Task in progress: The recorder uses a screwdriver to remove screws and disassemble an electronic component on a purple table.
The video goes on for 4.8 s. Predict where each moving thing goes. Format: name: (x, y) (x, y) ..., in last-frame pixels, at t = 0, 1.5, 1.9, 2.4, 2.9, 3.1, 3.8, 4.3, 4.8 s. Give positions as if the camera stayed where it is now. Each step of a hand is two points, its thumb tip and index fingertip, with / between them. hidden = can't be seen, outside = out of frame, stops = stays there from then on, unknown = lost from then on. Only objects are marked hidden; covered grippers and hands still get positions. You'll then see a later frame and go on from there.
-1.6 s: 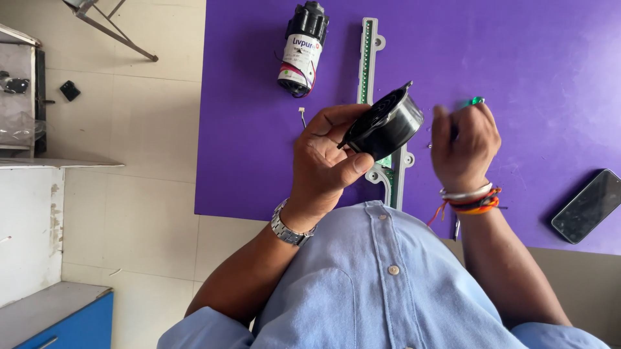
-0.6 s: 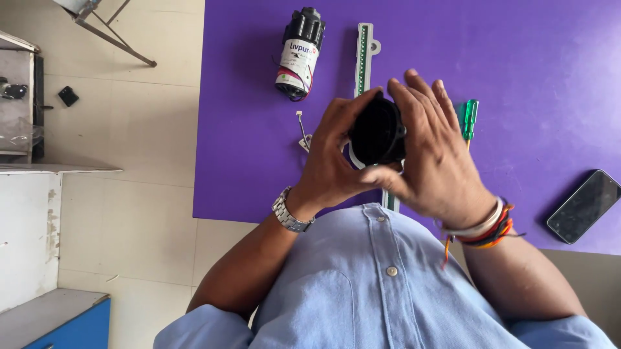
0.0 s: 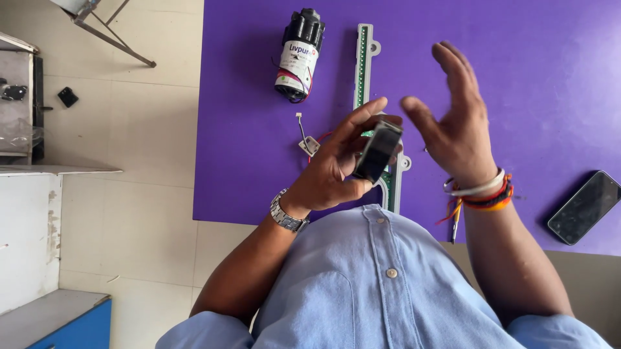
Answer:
round black plastic cap: (377, 151) (371, 144) (367, 145) (355, 132) (360, 118) (357, 114) (382, 152) (362, 116) (357, 110)
left hand: (369, 186)/(375, 106) (364, 176)/(359, 95) (379, 154)/(377, 117) (374, 143)/(363, 111) (349, 121)/(342, 101) (339, 116)/(340, 102) (367, 146)/(371, 129) (338, 116)/(361, 109) (345, 122)/(355, 109)
right hand: (402, 107)/(430, 52) (359, 182)/(391, 112) (372, 175)/(375, 115) (346, 209)/(378, 111) (354, 205)/(400, 111) (354, 211)/(392, 131) (387, 235)/(420, 98) (361, 219)/(397, 126) (357, 229)/(382, 143)

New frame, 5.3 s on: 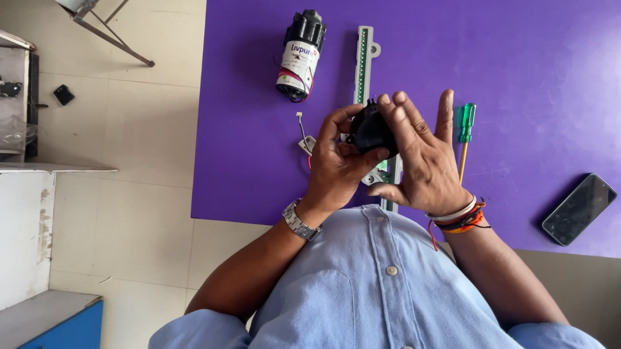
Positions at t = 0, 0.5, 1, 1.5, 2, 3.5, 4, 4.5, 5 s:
round black plastic cap: (375, 132) (376, 129) (382, 145) (377, 136) (352, 128) (318, 167) (329, 168) (344, 180) (365, 200)
green-handled screwdriver: (465, 147) (465, 147) (465, 147) (465, 147) (465, 147) (363, 73) (351, 75) (330, 87) (330, 87)
left hand: (384, 152)/(361, 107) (383, 155)/(362, 112) (369, 157)/(364, 137) (360, 135)/(365, 109) (331, 120)/(339, 105) (303, 157)/(313, 146) (316, 157)/(326, 146) (329, 168)/(341, 161) (347, 200)/(348, 188)
right hand: (366, 200)/(397, 109) (367, 223)/(396, 134) (386, 163)/(391, 130) (369, 189)/(399, 135) (359, 208)/(364, 148) (358, 125)/(369, 115) (356, 137)/(360, 119) (347, 210)/(363, 154) (360, 229)/(371, 181)

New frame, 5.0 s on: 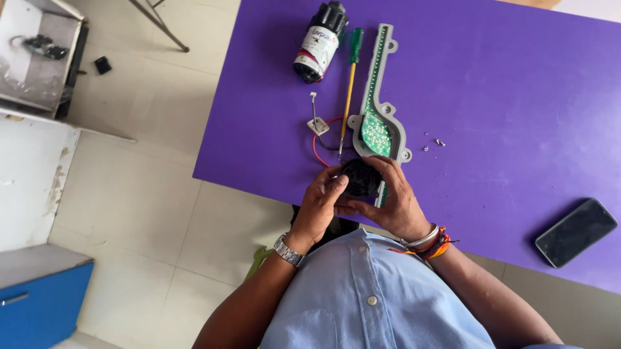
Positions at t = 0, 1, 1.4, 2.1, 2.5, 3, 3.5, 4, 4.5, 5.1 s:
round black plastic cap: (360, 179) (334, 172) (325, 156) (308, 149) (307, 145) (337, 121) (355, 126) (362, 87) (349, 97) (338, 62)
left hand: (343, 176)/(348, 169) (325, 169)/(329, 159) (313, 150)/(310, 153) (296, 133)/(323, 147) (298, 124)/(329, 142) (344, 66)/(340, 138) (360, 60)/(358, 136) (384, 146)/(343, 34) (368, 160)/(348, 57) (360, 123)/outside
right hand: (351, 205)/(367, 158) (350, 156)/(344, 148) (327, 177)/(339, 138) (303, 183)/(332, 137) (299, 181)/(335, 138) (337, 179)/(372, 90) (347, 181)/(405, 94) (375, 158)/(422, 92) (367, 162)/(408, 103) (536, 101)/(387, 61)

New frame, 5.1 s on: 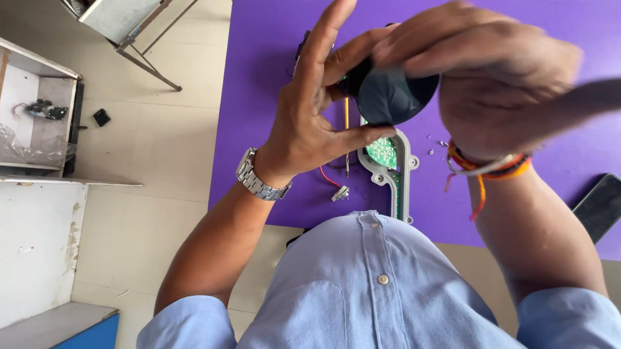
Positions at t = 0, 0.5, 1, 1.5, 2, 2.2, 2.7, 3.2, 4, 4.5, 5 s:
round black plastic cap: (393, 85) (376, 89) (402, 103) (372, 119) (392, 134) (450, 123) (472, 151) stops
long grey plastic housing with LED strip: (386, 153) (386, 153) (386, 153) (386, 153) (386, 153) (386, 153) (382, 134) (375, 123) (376, 127) (379, 129) (382, 128)
green circuit board: (382, 151) (382, 151) (382, 151) (382, 151) (382, 151) (382, 151) (382, 151) (380, 122) (381, 130) (390, 124) (389, 121)
left hand: (396, 133)/outside (379, 129)/(346, 36) (392, 135)/(343, 48) (381, 154)/(310, 64) (403, 165)/(373, 86) (396, 145)/(378, 94) (371, 147)/(370, 142) (367, 148)/(362, 133) (377, 127)/(367, 131) stops
right hand: (616, 96)/(419, 69) (473, 27)/(375, 83) (338, 207)/(317, 108) (407, 77)/(452, 11) (380, 161)/(408, 109) (435, 144)/(467, 110) (456, 159)/(491, 136) (382, 146)/(387, 141) (389, 147)/(393, 142) (406, 137)/(408, 132) (402, 137)/(405, 134)

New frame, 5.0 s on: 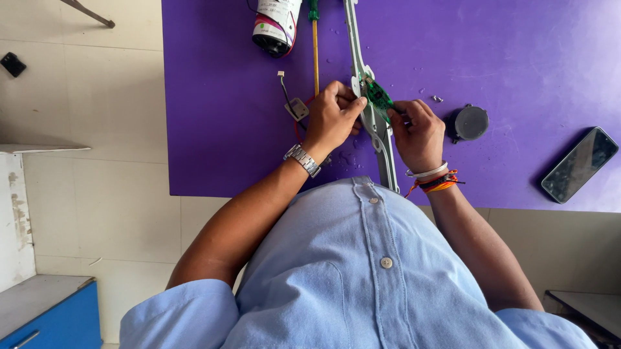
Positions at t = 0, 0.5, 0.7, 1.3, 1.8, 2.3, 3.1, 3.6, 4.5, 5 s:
green circuit board: (378, 96) (376, 99) (377, 101) (377, 109) (377, 108) (379, 113) (364, 103) (361, 100) (366, 94) (367, 96)
left hand: (364, 98)/(354, 100) (351, 88)/(359, 99) (352, 89)/(357, 97) (353, 92)/(357, 96) (355, 100)/(358, 96) (358, 109)/(360, 95) (342, 82)/(351, 82) (344, 77)/(346, 81) (345, 80)/(342, 86) (376, 129)/(367, 114)
right hand: (391, 110)/(395, 107) (386, 118)/(388, 114) (386, 120)/(388, 116) (382, 128)/(387, 122) (378, 123)/(389, 96) (371, 142)/(376, 92) (355, 131)/(366, 76) (353, 125)/(365, 73) (374, 115)/(376, 103) (375, 110)/(380, 100)

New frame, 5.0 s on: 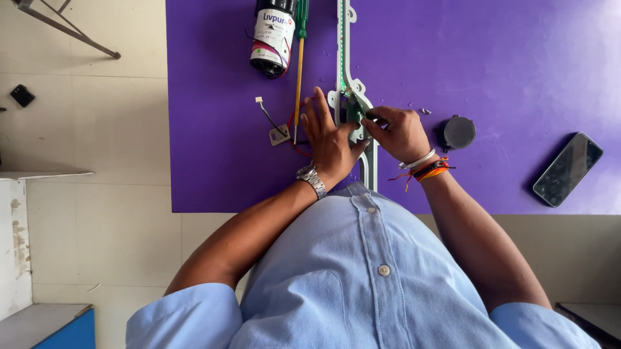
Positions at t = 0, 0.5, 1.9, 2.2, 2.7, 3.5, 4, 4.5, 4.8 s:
long grey plastic housing with LED strip: (354, 120) (351, 112) (354, 111) (352, 106) (353, 105) (363, 103) (371, 107) (369, 105) (368, 102)
green circuit board: (355, 111) (349, 101) (357, 94) (355, 94) (354, 95) (368, 102) (383, 112) hidden hidden
left hand: (366, 142)/(356, 128) (358, 128)/(357, 124) (363, 130)/(357, 122) (363, 124)/(361, 128) (364, 122)/(362, 127) (364, 107)/(362, 112) (376, 107)/(370, 114) (384, 113)/(375, 116) (384, 112)/(374, 116)
right hand: (364, 123)/(368, 115) (360, 113)/(365, 106) (372, 113)/(373, 109) (373, 114)/(372, 110) (370, 116)/(371, 107) (377, 120)/(380, 111) (381, 125)/(388, 122) stops

